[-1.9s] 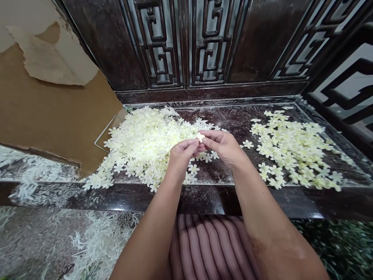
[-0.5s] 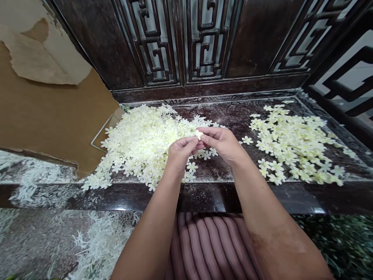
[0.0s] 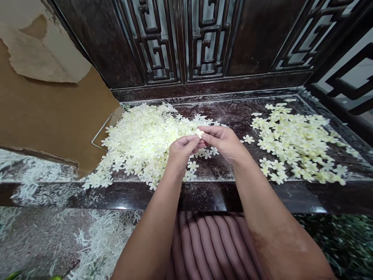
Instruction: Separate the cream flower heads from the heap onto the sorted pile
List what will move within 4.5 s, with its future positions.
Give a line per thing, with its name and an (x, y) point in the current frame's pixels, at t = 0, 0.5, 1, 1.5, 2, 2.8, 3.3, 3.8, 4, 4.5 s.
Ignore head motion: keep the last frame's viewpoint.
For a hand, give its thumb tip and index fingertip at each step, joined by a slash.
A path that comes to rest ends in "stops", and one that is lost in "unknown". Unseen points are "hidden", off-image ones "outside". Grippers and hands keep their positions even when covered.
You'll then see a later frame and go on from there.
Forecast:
left hand: (201, 137)/(201, 138) (201, 137)/(201, 139) (200, 138)/(201, 138) (198, 139)/(196, 139) (195, 140)/(193, 140) (197, 138)/(196, 137) (196, 139)/(194, 144) (196, 139)/(194, 138) (198, 138)/(197, 138) (199, 140)/(197, 141)
right hand: (197, 137)/(196, 129) (197, 137)/(195, 130) (196, 137)/(195, 129) (197, 137)/(199, 135) (201, 137)/(200, 137) (196, 139)/(199, 136) (197, 140)/(199, 141) (199, 140)/(200, 141) (200, 140)/(200, 142) (199, 143)/(198, 145)

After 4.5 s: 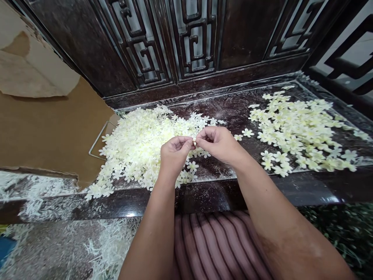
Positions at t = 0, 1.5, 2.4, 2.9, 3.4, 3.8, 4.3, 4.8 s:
cream flower head: (194, 140) (195, 142) (195, 143) (195, 143) (194, 144) (193, 144) (206, 126) (196, 142)
cream flower head: hidden hidden hidden hidden hidden hidden (184, 136) (192, 139)
left hand: (195, 140)/(193, 141) (193, 143)/(194, 143) (194, 143)/(195, 144) (193, 143)/(194, 143) (193, 144)/(193, 145) (191, 142)/(190, 142) (180, 139)/(178, 138) (195, 140)/(193, 142)
right hand: (195, 143)/(195, 145) (196, 144)/(197, 146) (196, 144)/(198, 147) (196, 144)/(198, 148) (197, 144)/(197, 147) (197, 143)/(198, 144) (207, 130)/(211, 128) (197, 141)/(198, 141)

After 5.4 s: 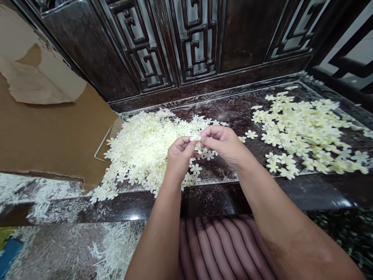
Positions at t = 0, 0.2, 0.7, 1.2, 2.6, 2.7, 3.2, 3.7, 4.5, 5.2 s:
cream flower head: (198, 145) (197, 146) (197, 143) (196, 141) (194, 140) (196, 142) (202, 136) (200, 143) (194, 143) (195, 145)
cream flower head: (194, 138) (192, 139) hidden hidden hidden hidden (177, 149) hidden hidden hidden
left hand: (200, 141)/(196, 141) (196, 141)/(192, 142) (196, 148)/(196, 148) (195, 147)/(197, 149) (193, 140)/(194, 143) (195, 140)/(196, 143) (177, 135)/(181, 144) (200, 143)/(196, 145) (194, 145)/(195, 148) (195, 146)/(194, 149)
right hand: (201, 142)/(202, 142) (199, 142)/(201, 142) (190, 144)/(199, 145) (197, 145)/(199, 143) (190, 138)/(198, 140) (191, 140)/(198, 140) (202, 137)/(208, 136) (200, 141)/(204, 142) (191, 148)/(197, 145) (195, 148)/(195, 148)

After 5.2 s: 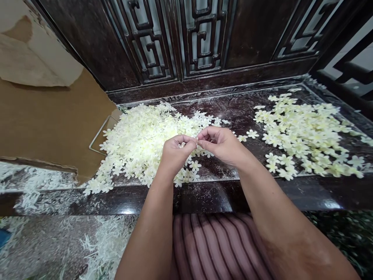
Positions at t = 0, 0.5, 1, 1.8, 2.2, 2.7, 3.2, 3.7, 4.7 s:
left hand: (197, 141)/(196, 145) (195, 143)/(195, 147) (189, 144)/(190, 147) (194, 137)/(195, 143) stops

